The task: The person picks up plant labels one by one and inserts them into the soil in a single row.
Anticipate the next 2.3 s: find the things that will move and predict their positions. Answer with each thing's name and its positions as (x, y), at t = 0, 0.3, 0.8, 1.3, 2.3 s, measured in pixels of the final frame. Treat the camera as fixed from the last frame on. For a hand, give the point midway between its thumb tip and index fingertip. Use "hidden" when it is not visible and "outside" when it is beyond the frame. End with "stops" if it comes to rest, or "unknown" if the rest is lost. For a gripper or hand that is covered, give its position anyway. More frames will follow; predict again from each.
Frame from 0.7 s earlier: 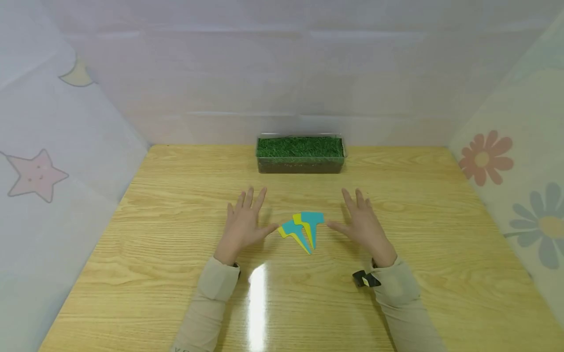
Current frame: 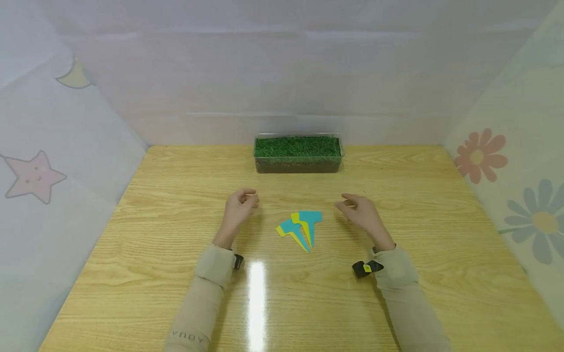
left hand: (262, 193) (258, 188) (257, 178) (255, 169) (260, 153)
right hand: (345, 199) (347, 192) (350, 182) (351, 171) (349, 155)

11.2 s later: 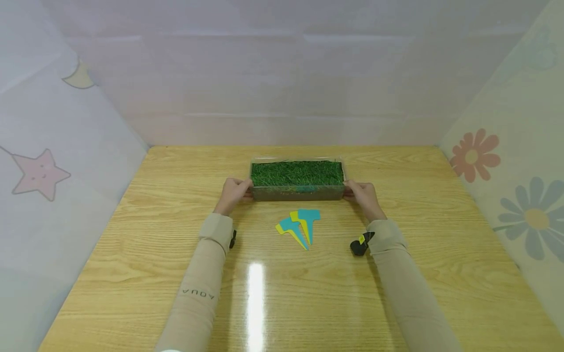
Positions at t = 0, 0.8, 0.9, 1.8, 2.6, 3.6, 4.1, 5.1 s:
left hand: (257, 189) (257, 189) (257, 188) (258, 189) (273, 202) (281, 209) (283, 209) (286, 213)
right hand: (350, 184) (350, 184) (351, 184) (346, 196) (331, 209) (320, 214) (319, 213) (320, 219)

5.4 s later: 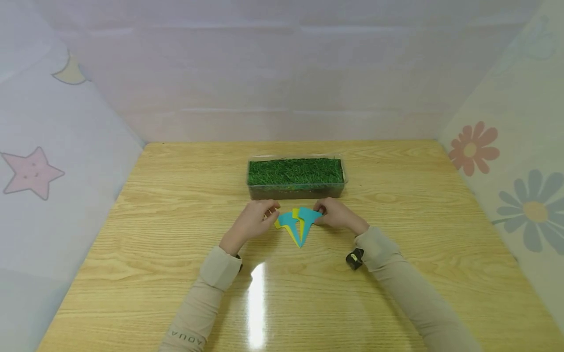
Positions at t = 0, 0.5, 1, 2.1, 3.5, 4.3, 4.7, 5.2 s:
teal T-shaped plant label: (308, 219) (307, 220) (303, 221) (297, 219) (294, 216) (288, 204) (283, 194) (279, 187)
left hand: (285, 212) (286, 211) (289, 211) (296, 213) (293, 213) (286, 202) (281, 193) (276, 186)
right hand: (320, 218) (319, 214) (314, 213) (307, 214) (315, 217) (322, 225) stops

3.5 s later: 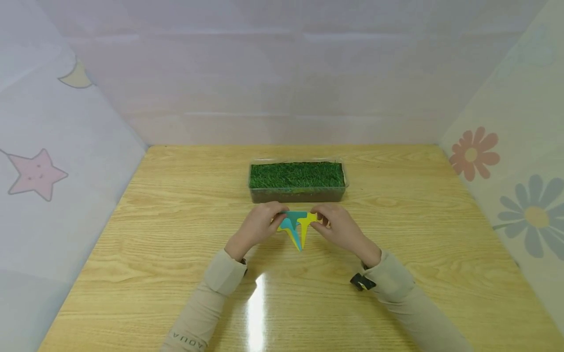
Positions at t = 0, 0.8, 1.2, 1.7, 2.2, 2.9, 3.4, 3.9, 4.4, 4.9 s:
teal T-shaped plant label: (295, 219) (289, 207) (284, 197) (280, 190) (277, 182) (267, 171) stops
left hand: (294, 216) (288, 205) (283, 196) (278, 188) (274, 180) (264, 170) stops

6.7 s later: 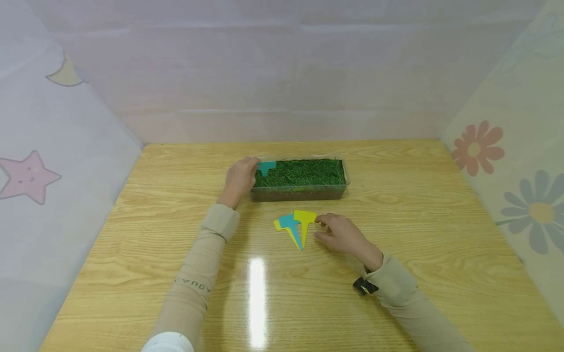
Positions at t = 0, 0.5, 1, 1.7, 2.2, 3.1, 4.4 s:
left hand: (265, 164) (264, 164) (264, 163) (263, 159) (256, 163) (254, 187) (270, 213)

